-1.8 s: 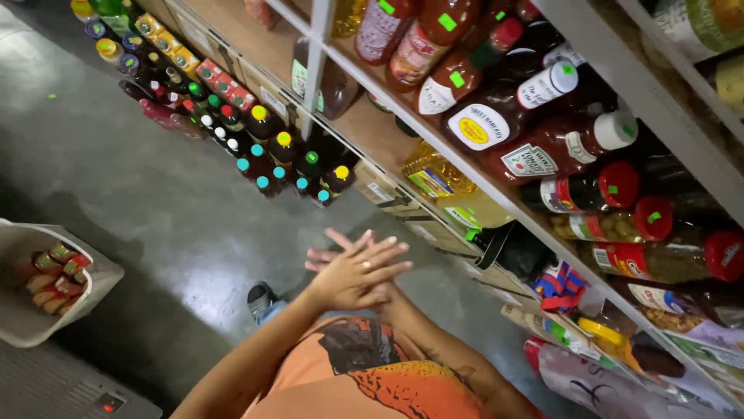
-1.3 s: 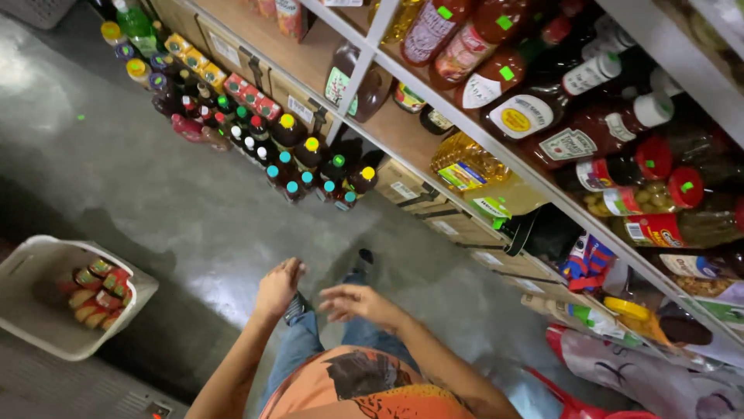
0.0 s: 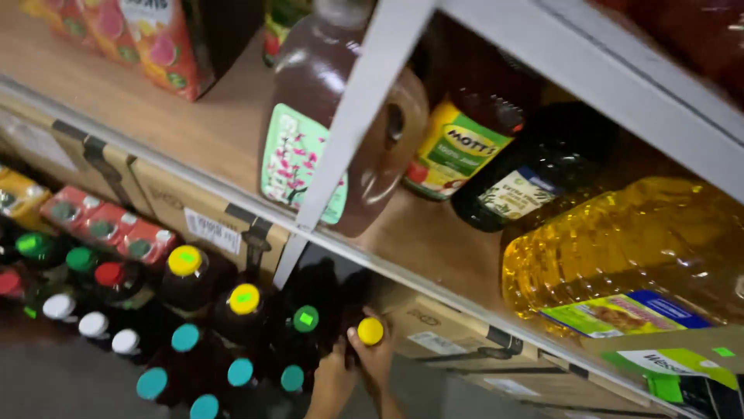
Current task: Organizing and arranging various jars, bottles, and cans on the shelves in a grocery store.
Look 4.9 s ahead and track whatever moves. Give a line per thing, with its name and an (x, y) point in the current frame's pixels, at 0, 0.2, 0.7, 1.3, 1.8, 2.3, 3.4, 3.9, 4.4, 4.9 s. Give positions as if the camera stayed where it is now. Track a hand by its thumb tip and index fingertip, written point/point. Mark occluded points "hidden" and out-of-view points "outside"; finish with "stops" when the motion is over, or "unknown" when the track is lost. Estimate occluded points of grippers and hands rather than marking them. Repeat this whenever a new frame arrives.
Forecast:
Mott's apple juice bottle with yellow cap: (364, 335) (371, 340) (463, 387) (626, 376) (574, 266) (467, 209) (478, 214) stops
dark olive oil bottle with green cap: (302, 328) (302, 328) (302, 328) (302, 328) hidden hidden hidden (321, 336) (363, 317) (438, 377)
left hand: (349, 357)/(339, 334) (366, 367)/(359, 342) (410, 383)/(410, 369) (508, 360)/(574, 357) (483, 310)/(536, 202) (451, 272)/(422, 184) (371, 283)/(374, 249) (327, 339)/(312, 320) (363, 375)/(357, 332) (402, 394)/(406, 378)
right hand: (352, 330)/(366, 313) (364, 338)/(377, 324) outside/(500, 396) outside (682, 239)/(705, 224) (505, 114)/(529, 96) (427, 299)/(476, 282) (314, 336)/(319, 309) (354, 341)/(367, 315) outside

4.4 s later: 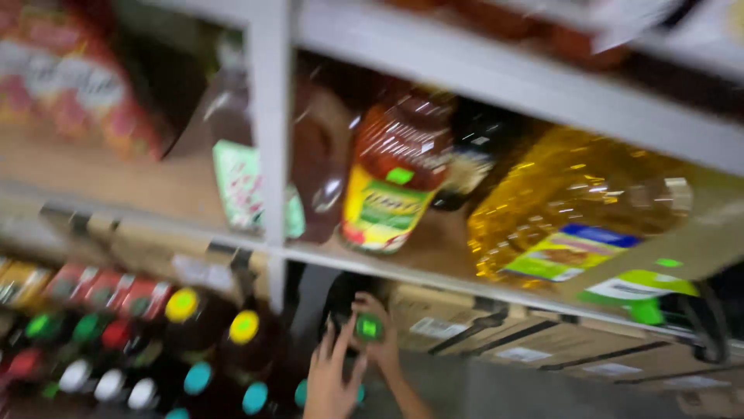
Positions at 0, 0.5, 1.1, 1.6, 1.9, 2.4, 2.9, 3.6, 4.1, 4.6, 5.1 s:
dark olive oil bottle with green cap: (358, 317) (438, 357) (499, 245) (462, 216) (464, 213) (462, 208) (478, 210) stops
left hand: (362, 361)/(348, 322) (413, 385)/(413, 369) (463, 285)/(458, 233) (446, 241)/(438, 185) (445, 206)/(427, 147) (435, 205)/(432, 153) (490, 254)/(492, 195) (438, 261)/(415, 205) unknown
right hand: (350, 335)/(357, 309) outside/(521, 414) (490, 254)/(520, 220) (472, 163)/(474, 160) (479, 157)/(479, 156) (491, 167)/(528, 150) (569, 244)/(647, 241) (445, 251)/(495, 229) (305, 317)/(300, 297) (244, 358)/(266, 319) (247, 344)/(273, 313)

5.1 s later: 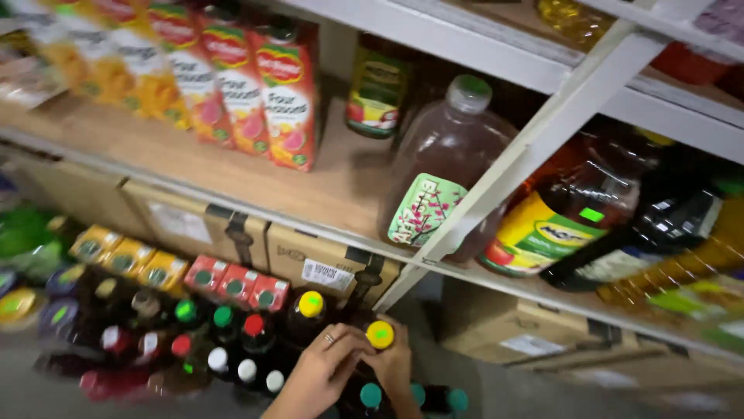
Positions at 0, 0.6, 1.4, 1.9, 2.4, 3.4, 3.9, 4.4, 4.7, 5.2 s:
Mott's apple juice bottle with yellow cap: (372, 343) (473, 398) (337, 149) (349, 129) (370, 124) (386, 120) (365, 162) stops
Mott's apple juice bottle with yellow cap: (309, 318) (309, 318) (309, 318) (309, 318) (309, 318) (309, 318) (309, 318) (320, 329) (326, 334) (373, 354)
left hand: (361, 357)/(366, 352) (393, 377)/(394, 357) (353, 204)/(292, 132) (361, 178)/(316, 116) (380, 181)/(329, 136) (371, 165)/(355, 150) (316, 265)/(311, 251) (330, 334)/(311, 305) (337, 340)/(321, 308) (366, 346)/(360, 336)
right hand: (359, 348)/(383, 320) outside/(560, 395) (341, 143)/(381, 92) (366, 64)/(394, 36) (381, 54)/(404, 36) (400, 50)/(420, 36) (348, 290)/(346, 277) (315, 330)/(324, 307) (321, 329)/(338, 308) (430, 362)/(437, 326)

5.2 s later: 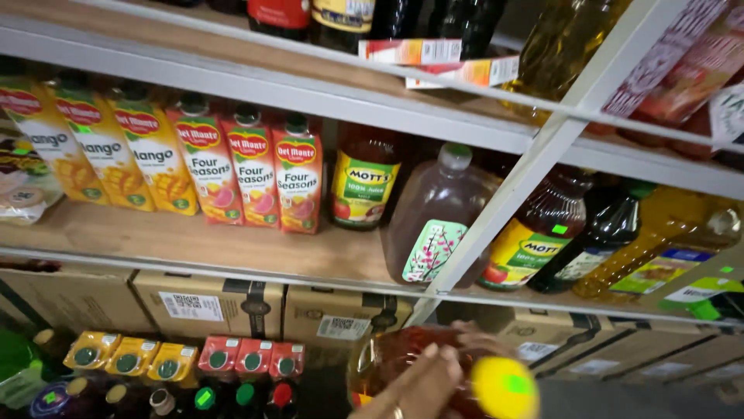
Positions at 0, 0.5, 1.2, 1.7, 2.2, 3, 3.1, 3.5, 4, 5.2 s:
Mott's apple juice bottle with yellow cap: (430, 375) (390, 248) (368, 200) (349, 184) (355, 188) (379, 187) (381, 185) (375, 181) (378, 204) (384, 195)
left hand: (428, 367)/(426, 357) (407, 300)/(370, 241) (379, 237)/(348, 155) (368, 227)/(322, 150) (371, 239)/(314, 174) (379, 252)/(338, 206) (381, 251)/(339, 206) (378, 250)/(338, 203) (380, 237)/(338, 194) (390, 395)/(386, 364)
right hand: (470, 374)/(466, 343) (387, 260)/(436, 204) (369, 174)/(406, 142) (334, 161)/(377, 116) (353, 146)/(366, 126) (421, 188)/(446, 151) (423, 190)/(445, 152) (421, 198)/(431, 160) (407, 188)/(440, 164) (470, 31)/outside

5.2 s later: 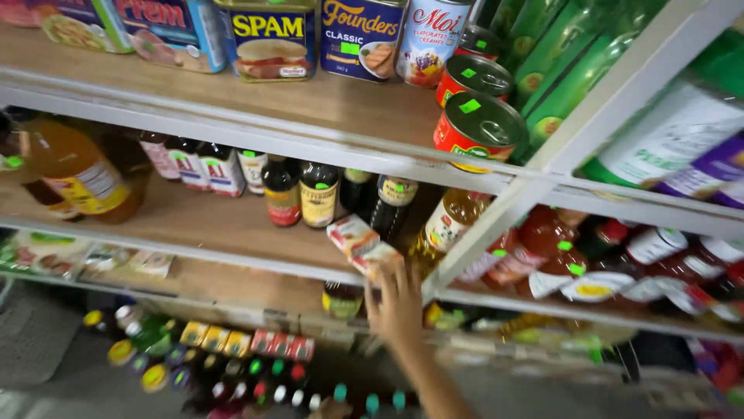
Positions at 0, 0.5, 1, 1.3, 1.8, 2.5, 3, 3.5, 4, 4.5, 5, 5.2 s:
white and orange Knox gelatine boxes: (364, 244) (353, 252) (445, 315) (604, 350) outside outside outside outside outside stops
ribbed dark soy sauce bottle: (392, 204) (392, 204) (392, 204) (392, 204) (392, 204) (392, 204) (392, 204) (392, 204) (392, 204) (415, 208) (415, 212) (419, 214)
left hand: outside/(335, 410) (326, 322)/(336, 313) (404, 332)/(437, 326) (551, 314)/(579, 317) outside outside outside outside (426, 251)/(421, 267) (430, 211)/(396, 180) (432, 212)/(398, 192) (435, 215)/(399, 192)
right hand: (361, 297)/(371, 273) (344, 269)/(373, 247) (444, 365)/(523, 324) outside/(743, 378) outside outside outside outside (622, 297)/(597, 278) (523, 213)/(519, 199) (498, 221)/(508, 209) (495, 223)/(512, 195)

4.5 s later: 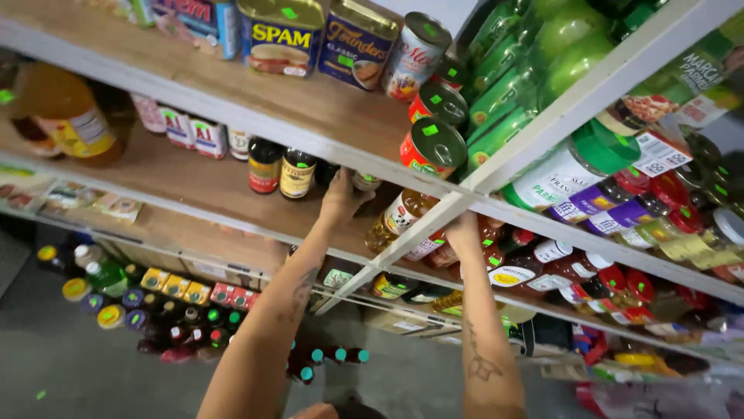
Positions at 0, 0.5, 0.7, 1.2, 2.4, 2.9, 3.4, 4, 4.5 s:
left hand: (373, 194)/(351, 164) (377, 195)/(353, 173) (378, 198)/(354, 173) (377, 202)/(357, 174) outside unknown
right hand: (442, 209)/(443, 197) (418, 211)/(431, 203) (415, 212)/(434, 193) (417, 213)/(433, 209) outside (447, 407)/(441, 397) (448, 389)/(441, 379) (283, 321)/(285, 321) (262, 312)/(268, 295)

